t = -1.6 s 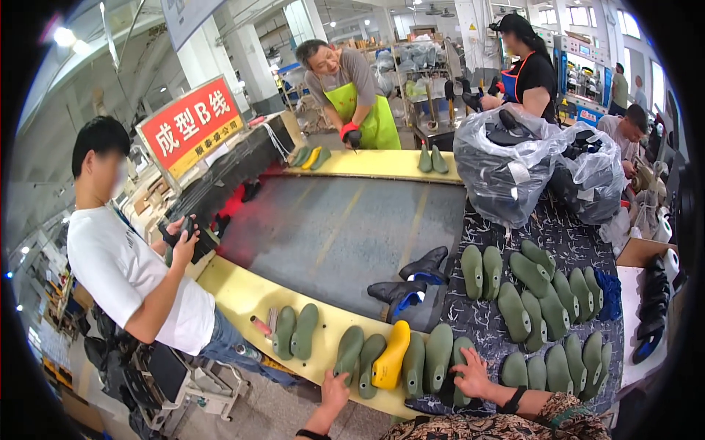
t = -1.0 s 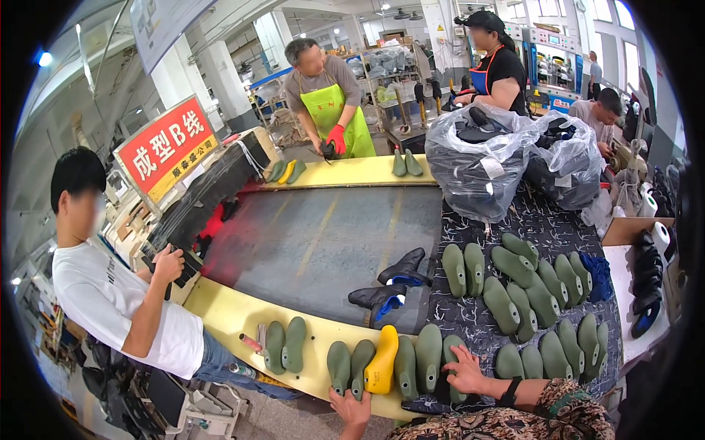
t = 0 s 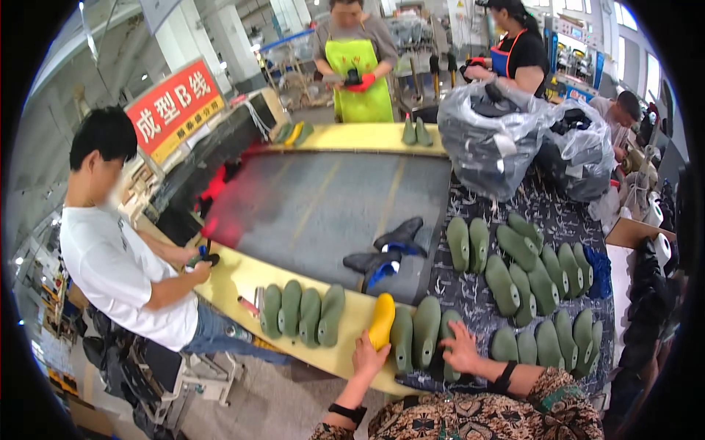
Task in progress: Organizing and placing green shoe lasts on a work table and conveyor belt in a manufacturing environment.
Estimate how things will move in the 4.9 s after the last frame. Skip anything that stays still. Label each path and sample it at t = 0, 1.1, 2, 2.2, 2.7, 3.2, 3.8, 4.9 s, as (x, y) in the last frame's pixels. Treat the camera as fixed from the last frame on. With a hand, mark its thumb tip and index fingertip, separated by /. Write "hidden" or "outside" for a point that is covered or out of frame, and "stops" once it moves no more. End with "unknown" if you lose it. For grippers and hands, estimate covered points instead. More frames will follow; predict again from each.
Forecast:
yellow shoe last: (381, 323) (352, 322) stops
left hand: (386, 345)/(366, 331) (408, 348)/(405, 332) (428, 341)/(410, 337) stops

